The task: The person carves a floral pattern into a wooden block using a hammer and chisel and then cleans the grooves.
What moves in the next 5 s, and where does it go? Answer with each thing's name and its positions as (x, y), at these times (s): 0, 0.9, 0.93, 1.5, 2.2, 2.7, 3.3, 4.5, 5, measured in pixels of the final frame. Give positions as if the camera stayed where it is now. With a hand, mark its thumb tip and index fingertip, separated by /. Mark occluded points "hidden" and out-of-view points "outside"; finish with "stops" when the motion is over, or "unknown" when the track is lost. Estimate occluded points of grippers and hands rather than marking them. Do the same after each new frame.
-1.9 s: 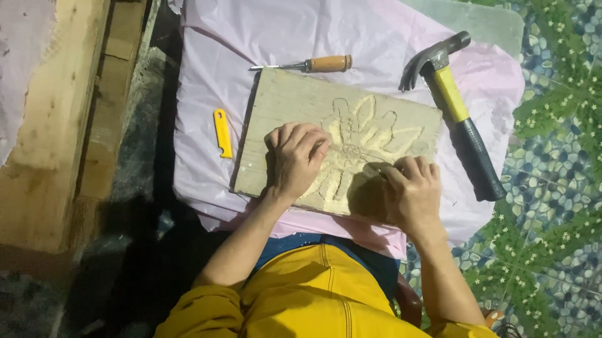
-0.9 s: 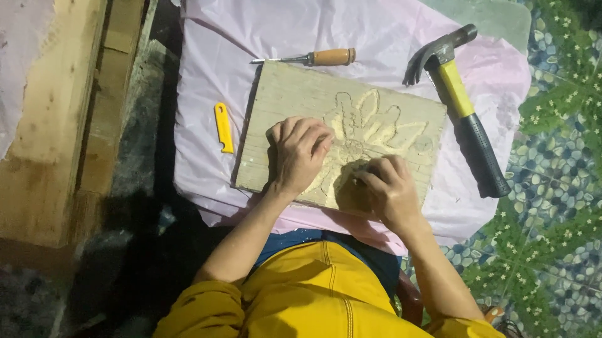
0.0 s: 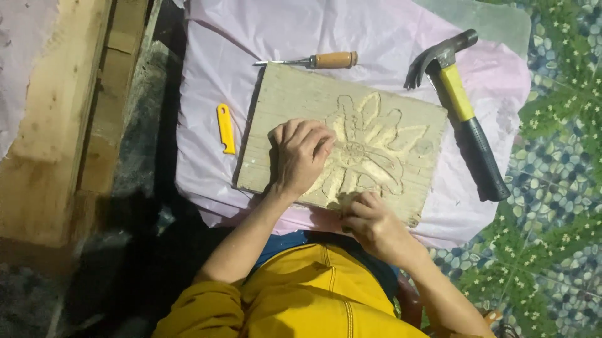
small folded piece of sandpaper: (346, 223) (371, 166) (369, 166) (369, 176) (375, 172) (372, 164) (398, 187) hidden hidden
right hand: (344, 222)/(345, 225) (374, 164)/(370, 162) (372, 164)/(368, 162) (377, 178)/(371, 171) (384, 176)/(376, 168) (379, 171)/(372, 169) (400, 188)/(400, 186) (351, 216)/(346, 223) (357, 189)/(355, 192)

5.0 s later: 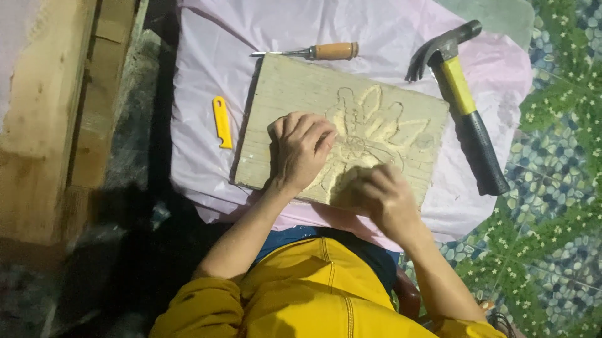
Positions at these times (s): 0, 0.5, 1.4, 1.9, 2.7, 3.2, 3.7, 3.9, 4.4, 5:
small folded piece of sandpaper: hidden (360, 184) (369, 166) (378, 168) (383, 168) (387, 168) (374, 167) (368, 167) (356, 167) hidden
right hand: (356, 184)/(355, 188) (366, 176)/(361, 176) (374, 166)/(368, 163) (386, 173)/(382, 171) (385, 176)/(382, 170) (390, 179)/(385, 173) (397, 166)/(390, 161) (412, 177)/(410, 171) (358, 175)/(354, 170) (347, 171)/(342, 166)

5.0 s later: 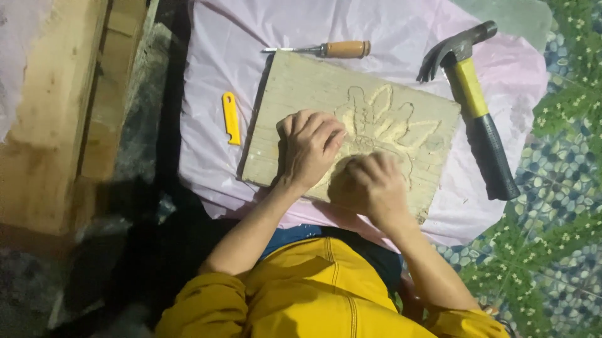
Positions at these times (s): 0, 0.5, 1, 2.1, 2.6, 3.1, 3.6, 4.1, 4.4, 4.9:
small folded piece of sandpaper: hidden hidden hidden hidden hidden (380, 205) (379, 215) (375, 190) (364, 183) (354, 205)
left hand: (347, 132)/(344, 130) (344, 131)/(342, 130) (348, 131)/(344, 130) (345, 129)/(342, 129) (344, 130)/(342, 131) (368, 208)/(368, 201) (364, 215)/(373, 205) (332, 159)/(327, 139) (327, 152)/(321, 134) (325, 148)/(321, 132)
right hand: (354, 172)/(349, 167) (323, 208)/(316, 213) (351, 182)/(345, 178) (342, 199)/(336, 205) (335, 200)/(327, 200) (372, 209)/(378, 202) (368, 221)/(382, 217) (375, 189)/(372, 179) (365, 175)/(361, 174) (356, 197)/(353, 201)

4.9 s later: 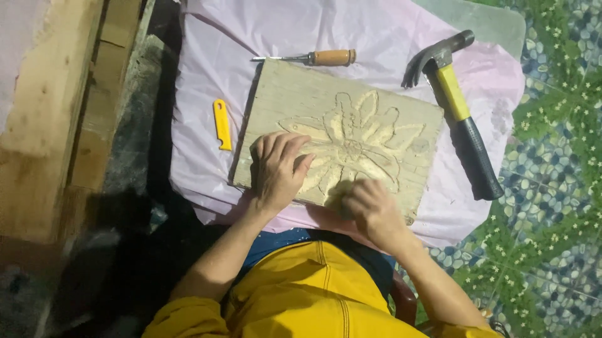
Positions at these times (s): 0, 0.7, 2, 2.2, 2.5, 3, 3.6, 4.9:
small folded piece of sandpaper: (345, 208) (345, 198) (355, 184) (343, 217) (356, 176) (359, 176) (356, 176) (362, 186)
right hand: (347, 200)/(344, 204) (351, 193)/(347, 195) (354, 180)/(354, 179) (332, 219)/(337, 215) (359, 176)/(355, 177) (359, 174)/(359, 171) (362, 171)/(356, 172) (364, 181)/(364, 186)

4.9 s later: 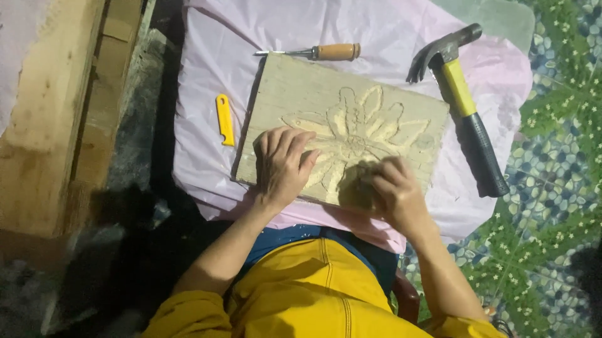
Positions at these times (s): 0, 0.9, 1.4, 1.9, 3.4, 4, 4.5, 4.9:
small folded piece of sandpaper: (365, 183) (378, 183) (380, 198) (365, 181) (379, 175) (354, 183) (361, 176) (353, 200)
left hand: (320, 148)/(315, 134) (320, 148)/(314, 135) (320, 149)/(315, 135) (320, 139)/(316, 125) (352, 175)/(354, 172) (337, 145)/(330, 142) stops
right hand: (367, 178)/(367, 183) (386, 182)/(376, 179) (381, 198)/(377, 199) (368, 179)/(367, 176) (385, 180)/(378, 175) (354, 181)/(353, 183) (363, 173)/(361, 176) (347, 191)/(350, 197)

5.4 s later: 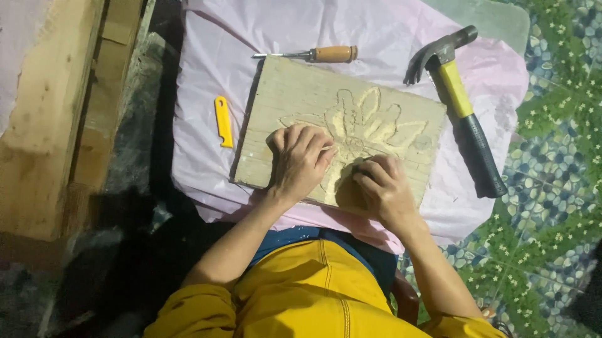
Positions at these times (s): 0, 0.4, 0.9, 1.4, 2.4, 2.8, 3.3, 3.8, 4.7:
small folded piece of sandpaper: (357, 178) (343, 213) (356, 185) (361, 176) (356, 180) (362, 181) (349, 197) (354, 186) (358, 175)
right hand: (356, 175)/(353, 178) (334, 214)/(342, 214) (356, 181)/(351, 184) (360, 178)/(356, 179) (360, 178)/(353, 180) (366, 183)/(360, 183) (348, 195)/(347, 199) (352, 185)/(350, 189) (359, 176)/(356, 181)

